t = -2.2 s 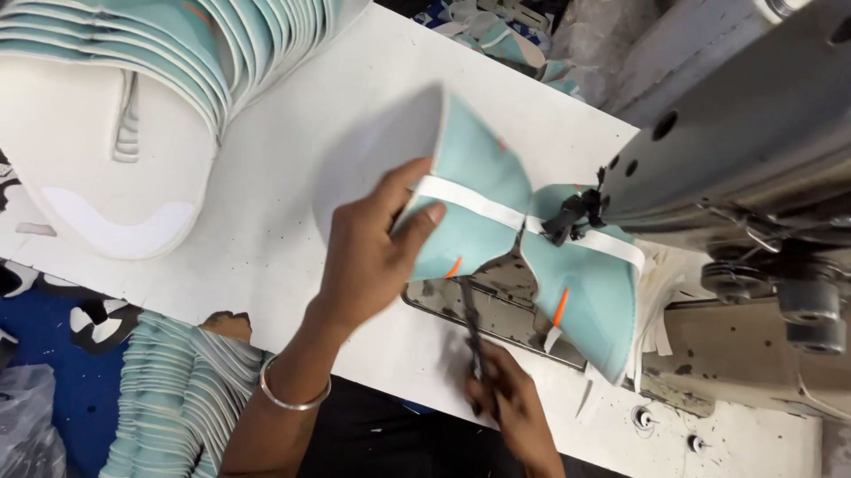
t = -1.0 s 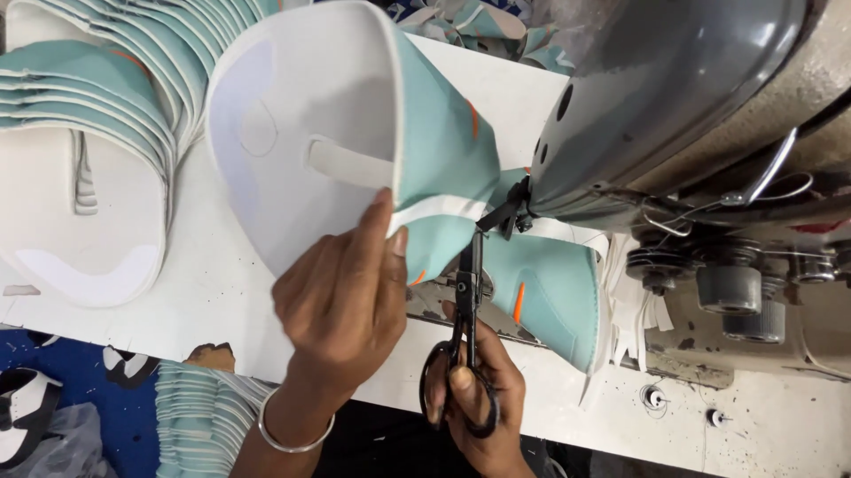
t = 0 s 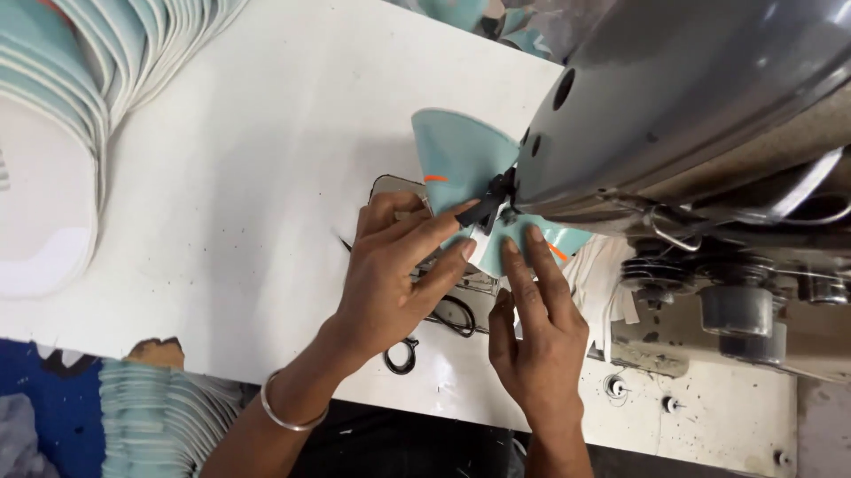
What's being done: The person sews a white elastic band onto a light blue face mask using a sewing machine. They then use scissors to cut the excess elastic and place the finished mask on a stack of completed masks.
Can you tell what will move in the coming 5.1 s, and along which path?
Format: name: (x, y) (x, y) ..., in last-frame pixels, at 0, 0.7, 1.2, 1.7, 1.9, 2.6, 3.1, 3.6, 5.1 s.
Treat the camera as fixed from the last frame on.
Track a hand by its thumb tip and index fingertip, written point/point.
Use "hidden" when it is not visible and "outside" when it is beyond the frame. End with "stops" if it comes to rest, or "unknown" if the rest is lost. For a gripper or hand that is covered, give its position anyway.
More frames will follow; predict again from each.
light blue and white fabric piece: (481, 179) (435, 300) stops
light blue and white fabric piece: (40, 193) (40, 193) (40, 193) (28, 217) (214, 328) (335, 390) (419, 467) (432, 468) (460, 382)
white elastic strip: hidden hidden hidden hidden hidden (614, 358) (442, 468) outside (469, 403)
left hand: (473, 247)/(476, 205) (322, 277)/(302, 234) (273, 300)/(261, 279) (151, 303)/(49, 227) (309, 382)/(232, 325) (304, 353)/(304, 334) (416, 465)/(431, 420) (442, 467)/(439, 397) (471, 345)/(466, 317)
right hand: (504, 295)/(508, 242) (543, 319)/(553, 286) (617, 264)/(628, 277) (645, 263)/(656, 270) (637, 277)/(646, 286) (622, 364)/(616, 359) (453, 456)/(448, 453) (474, 445)/(471, 419) (489, 326)/(521, 311)

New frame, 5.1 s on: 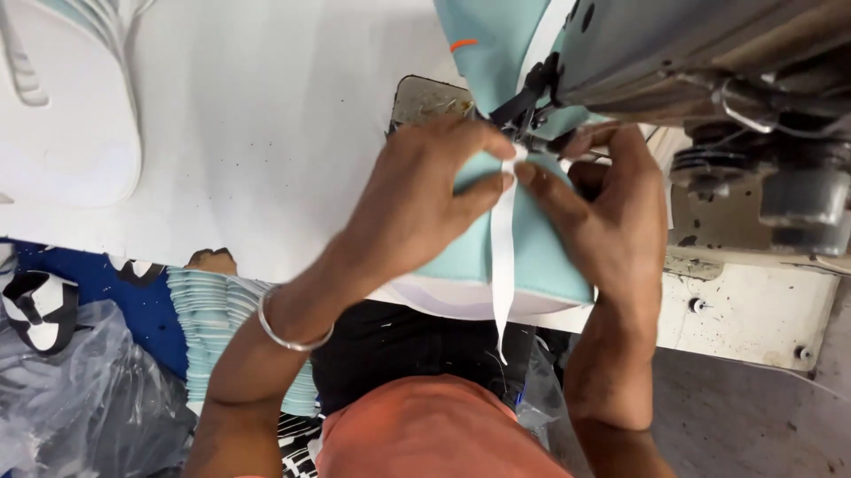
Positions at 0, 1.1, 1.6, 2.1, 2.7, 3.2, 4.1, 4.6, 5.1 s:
black scissors: (426, 205) (426, 205) (426, 205) (426, 205) (426, 205) (426, 205) (426, 205) (426, 205) (485, 269)
light blue and white fabric piece: (505, 46) (505, 46) (505, 46) (505, 46) (505, 46) (505, 46) (505, 46) (505, 46) (432, 11)
light blue and white fabric piece: (492, 239) (518, 198) (500, 177) (498, 170) (498, 210) (485, 203) (574, 190) (592, 181) (592, 181)
white elastic strip: (503, 252) (527, 216) (527, 180) (520, 151) (521, 169) (520, 197) (604, 134) (644, 131) (644, 131)
left hand: (508, 187)/(503, 156) (496, 241)/(534, 203) (509, 246)/(517, 225) (503, 237)/(515, 213) (504, 238)/(517, 210) (507, 116)/(532, 53) (525, 141)/(520, 110) (450, 86)/(405, 46) (430, 97)/(423, 41)
right hand: (528, 173)/(566, 154) (531, 257)/(562, 162) (559, 249)/(551, 151) (568, 234)/(557, 130) (558, 277)/(602, 219) (528, 194)/(565, 180) (709, 155)/(763, 118) (470, 272)/(501, 243) (498, 318)/(464, 267)

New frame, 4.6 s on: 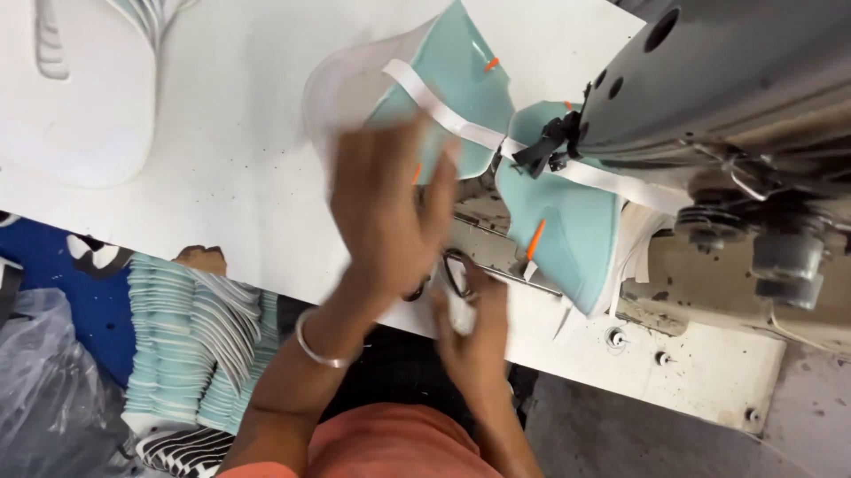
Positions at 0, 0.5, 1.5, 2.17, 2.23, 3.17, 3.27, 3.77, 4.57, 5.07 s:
black scissors: (452, 271) (465, 294) (414, 257) (418, 231) stops
light blue and white fabric piece: (425, 104) (434, 69) outside hidden hidden hidden hidden hidden hidden hidden
light blue and white fabric piece: (565, 226) (565, 226) (565, 226) (509, 103) (504, 104) (519, 96) stops
light blue and white fabric piece: (69, 86) (69, 86) (69, 86) (69, 86) (69, 86) (62, 84) (62, 83) (310, 268) (456, 404) (455, 330)
white elastic strip: (614, 185) (614, 185) (614, 185) (559, 89) (556, 90) (545, 91) stops
white elastic strip: hidden hidden hidden hidden hidden hidden hidden hidden (681, 284) (467, 364)
left hand: (454, 127)/(421, 91) (434, 135)/(435, 90) (457, 28)/outside (510, 191)/(511, 161) (509, 191)/(512, 160) unknown
right hand: (448, 299)/(479, 274) (473, 340)/(443, 294) (415, 301)/(419, 251) (532, 233)/(549, 186) (533, 231)/(544, 186) (621, 222)/(627, 219) (613, 208)/(617, 217) (635, 228)/(638, 210) (714, 292)/(708, 297) (482, 369)/(476, 369)

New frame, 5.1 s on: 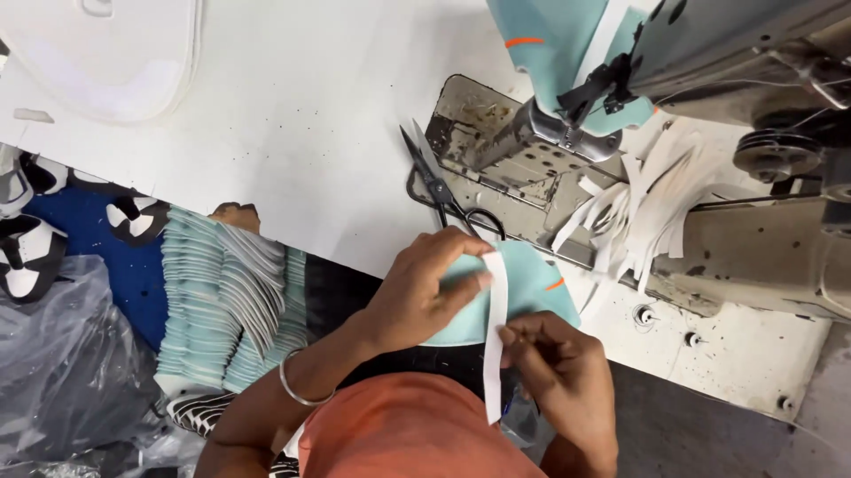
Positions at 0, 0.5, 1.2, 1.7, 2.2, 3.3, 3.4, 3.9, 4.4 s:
light blue and white fabric piece: (495, 295) (480, 295) (499, 300) (504, 297) (548, 211) (561, 180) (559, 185) (569, 167) (556, 156)
white elastic strip: (495, 332) (483, 311) (504, 309) (506, 304) (553, 230) (549, 193) (546, 205) (605, 202) (600, 195)
left hand: (494, 288)/(490, 256) (492, 282)/(493, 223) (505, 282)/(501, 254) (511, 268)/(510, 251) (560, 172)/(561, 147) (567, 134)/(556, 103) (569, 137)/(558, 101) (557, 206)/(587, 183) (555, 223)/(564, 199)
right hand: (509, 339)/(503, 338) (527, 311)/(539, 288) (518, 283)/(516, 285) (518, 267)/(518, 272) (572, 168)/(616, 152) (597, 159)/(662, 151) (618, 188)/(701, 159) (573, 238)/(606, 152) (566, 243)/(602, 147)

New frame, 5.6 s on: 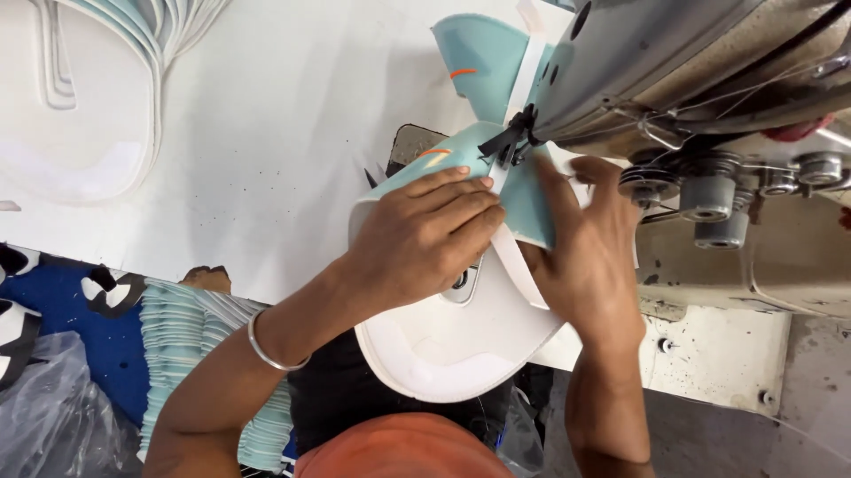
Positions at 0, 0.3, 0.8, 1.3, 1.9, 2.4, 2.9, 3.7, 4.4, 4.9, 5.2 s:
black scissors: (374, 178) (374, 178) (374, 178) (374, 178) (374, 178) (374, 178) (423, 267) (453, 235) (429, 235) stops
light blue and white fabric piece: (496, 64) (496, 64) (496, 64) (496, 64) (496, 64) (388, 100) (375, 31) (405, 13) hidden hidden hidden
light blue and white fabric piece: (479, 239) (465, 234) (467, 214) (550, 219) (546, 205) (549, 194) (549, 194) (549, 194) (483, 85) (484, 70) (498, 86)
white elastic strip: (529, 64) (529, 64) (529, 64) (529, 64) (529, 64) (400, 95) (430, 107) (455, 26) hidden hidden hidden
white elastic strip: (505, 246) (491, 251) (489, 217) (610, 202) (603, 184) (593, 159) (593, 159) (593, 159) (531, 74) (523, 74) (529, 84)
left hand: (489, 227)/(496, 210) (483, 240)/(495, 223) (490, 125)/(509, 87) (514, 168)/(509, 134) (502, 153)/(497, 138) (376, 97)/(319, 52) (402, 134)/(390, 74) (415, 67)/outside (495, 169)/(494, 131) (483, 157)/(499, 97) (252, 148)/(203, 101)
right hand: (526, 240)/(547, 160) (525, 255)/(561, 207) (504, 213)/(533, 207) (659, 188)/(670, 182) (688, 179)/(697, 175) (408, 276)/(453, 233) (434, 317)/(430, 283) (438, 285)/(443, 241) (528, 202)/(526, 158) (531, 197)/(529, 141) (530, 239)/(551, 196)

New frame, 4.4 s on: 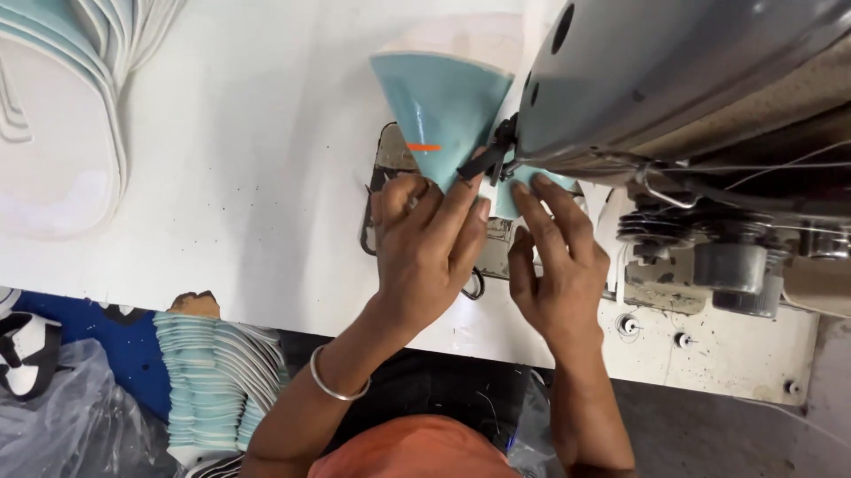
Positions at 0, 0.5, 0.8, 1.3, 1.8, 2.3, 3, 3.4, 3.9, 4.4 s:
light blue and white fabric piece: (51, 139) (51, 139) (51, 139) (57, 163) (50, 128) (75, 140) (363, 355) (374, 412) (397, 419) (423, 390)
white elastic strip: (512, 106) (503, 105) (498, 123) stops
white elastic strip: hidden hidden hidden hidden hidden (562, 244) (530, 284) (560, 305) (443, 387) (442, 386)
left hand: (483, 204)/(477, 164) (468, 190)/(480, 121) (215, 192)/(151, 149) (210, 201)/(154, 160) (190, 208)/(91, 132) (228, 207)/(122, 138) (331, 300)/(296, 247) (379, 370)/(370, 320) (427, 372)/(417, 339) (440, 368)/(440, 306)
right hand: (526, 230)/(518, 188) (529, 224)/(521, 167) (531, 266)/(553, 219) (600, 229)/(615, 236) (635, 243)/(630, 252) (561, 261)/(569, 263) (538, 275)/(545, 272) (568, 317)/(564, 314) (462, 391)/(463, 388) (469, 366)/(463, 341)

